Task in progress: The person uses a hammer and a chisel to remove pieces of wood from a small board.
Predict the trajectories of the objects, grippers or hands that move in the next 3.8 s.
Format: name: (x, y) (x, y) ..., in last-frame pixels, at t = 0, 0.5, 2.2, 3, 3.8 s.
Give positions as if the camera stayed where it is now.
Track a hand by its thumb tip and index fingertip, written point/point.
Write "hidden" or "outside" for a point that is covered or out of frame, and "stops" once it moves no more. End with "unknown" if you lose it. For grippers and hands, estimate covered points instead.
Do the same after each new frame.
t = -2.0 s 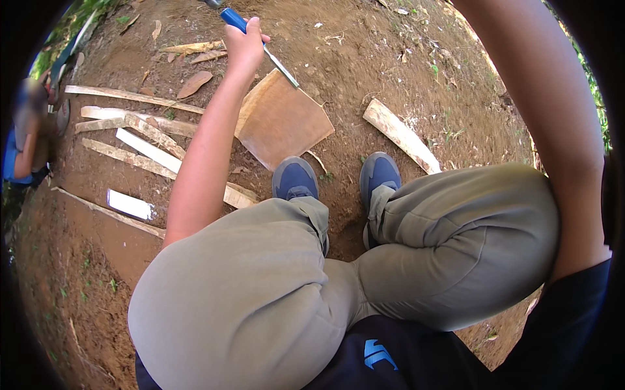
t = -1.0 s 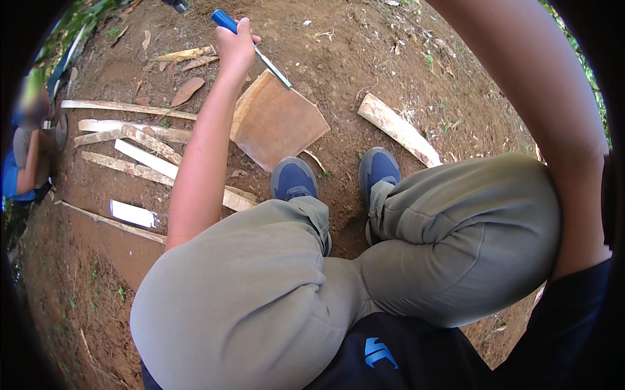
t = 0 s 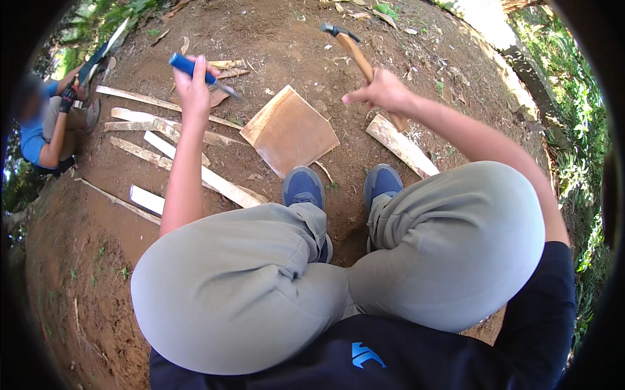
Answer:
blue-handled chisel: (208, 77) (183, 180) (398, 87) (389, 102) (385, 102)
claw hammer with wooden handle: (363, 64) (310, 91) (487, 85) (487, 132) (466, 154)
small flat wooden board: (290, 132) (286, 134) (312, 125) stops
left hand: (200, 57)/(199, 60) (170, 163)/(171, 165) (435, 98)/(416, 96) (432, 113)/(421, 115) (427, 111)/(413, 114)
right hand: (346, 97)/(362, 90) (314, 132)/(324, 115) (470, 100)/(471, 112) (470, 155)/(466, 163) (455, 168)/(453, 174)

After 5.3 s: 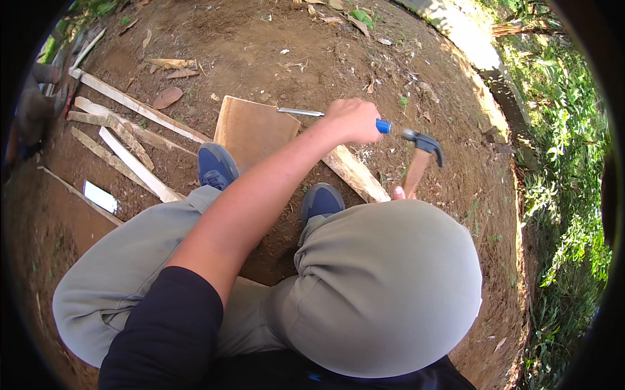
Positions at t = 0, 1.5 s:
left hand: (376, 136)/(366, 135) (351, 147)/(355, 145)
right hand: (405, 188)/(400, 195) (389, 196)/(387, 202)

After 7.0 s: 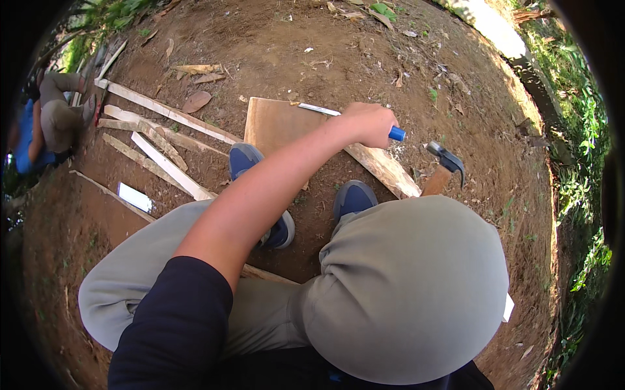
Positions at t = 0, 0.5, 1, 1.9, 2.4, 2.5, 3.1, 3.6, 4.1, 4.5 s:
blue-handled chisel: (352, 118) (360, 112) (358, 109) (358, 111) (361, 111) (360, 111) (350, 107) (355, 96) (352, 78) (346, 79)
claw hammer with wooden handle: hidden hidden (466, 183) (438, 159) (442, 159) (441, 160) (452, 150) (438, 122) (444, 99) (457, 88)
left hand: (380, 143)/(383, 139) (412, 143)/(395, 131) (405, 127)/(398, 122) (399, 124)/(395, 122) (400, 125)/(398, 123) (398, 124)/(395, 124) (391, 120)/(388, 117) (401, 99)/(394, 96) (392, 70)/(386, 69) (385, 63)/(380, 62)

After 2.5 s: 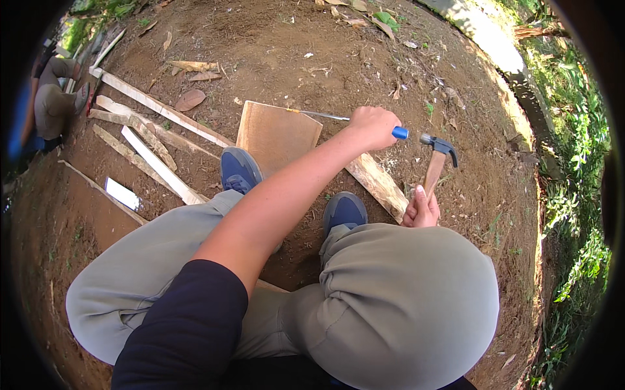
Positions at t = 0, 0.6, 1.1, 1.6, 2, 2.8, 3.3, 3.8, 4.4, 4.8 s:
blue-handled chisel: (355, 122) (346, 117) (353, 107) (352, 89) (345, 90) (349, 108) (348, 109) (346, 111) (266, 3) (257, 21)
claw hammer with wooden handle: (433, 176) (445, 168) (434, 140) (443, 119) (457, 109) (440, 156) (435, 164) (429, 165) (468, 127) (392, 40)
left hand: (392, 138)/(390, 137) (387, 133)/(383, 130) (399, 114)/(392, 110) (393, 84)/(387, 83) (387, 76)/(381, 75) (395, 119)/(390, 114) (396, 119)/(388, 115) (391, 124)/(385, 118) outside outside
right hand: (419, 185)/(419, 196) (434, 177)/(429, 182) (431, 130)/(428, 134) (442, 95)/(436, 111) (460, 85)/(446, 100) (442, 142)/(431, 153) (438, 155)/(425, 164) (432, 155)/(420, 165) (475, 95)/(464, 108) (368, 8)/(375, 27)

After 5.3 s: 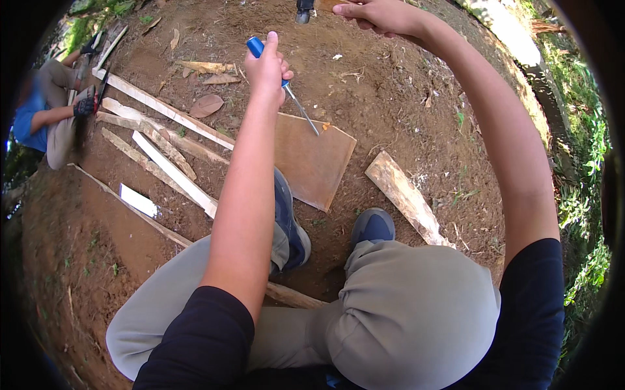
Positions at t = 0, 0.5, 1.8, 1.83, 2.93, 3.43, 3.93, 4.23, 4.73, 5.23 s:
blue-handled chisel: (283, 83) (269, 82) (264, 92) (263, 92) (265, 90) (267, 91) (262, 101) (255, 95) (319, 65) (379, 88)
claw hammer with wooden handle: (337, 6) (305, 12) (185, 47) (176, 44) (199, 49) (211, 50) (212, 46) (291, 36) (437, 61) (468, 126)
left hand: (276, 32)/(271, 46) (247, 40)/(246, 55) (238, 61)/(236, 72) (237, 62)/(236, 72) (241, 60)/(237, 67) (244, 56)/(239, 65) (238, 76)/(234, 84) (222, 74)/(227, 78) (338, 23)/(326, 39) (437, 82)/(416, 81)
right hand: (334, 6)/(352, 20) (297, 16)/(312, 29) (186, 41)/(188, 27) (183, 39)/(184, 26) (268, 13)/(271, 14) (297, 5)/(299, 6) outside outside (416, 16)/(408, 16) (469, 120)/(464, 107)

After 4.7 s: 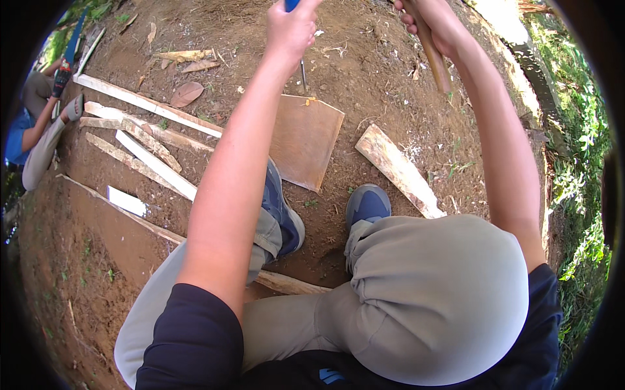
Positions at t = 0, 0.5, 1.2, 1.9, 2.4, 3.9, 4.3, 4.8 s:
blue-handled chisel: (298, 39) (363, 58) (367, 67) (370, 69) (375, 73) (365, 101) (370, 104) (374, 94)
claw hammer with wooden handle: (422, 27) (460, 92) (461, 94) (466, 95) (470, 104) (437, 141) (460, 151) (458, 147)
left hand: outside/(304, 12) (423, 49)/(401, 48) (419, 74)/(401, 70) (423, 75)/(406, 73) (427, 83)/(408, 78) (413, 119)/(409, 112) (429, 123)/(414, 114) (426, 105)/(421, 102)
right hand: outside (460, 85)/(454, 73) (463, 85)/(456, 73) (469, 85)/(462, 72) (471, 100)/(467, 82) (423, 150)/(449, 127) (442, 159)/(467, 141) (439, 157)/(462, 135)

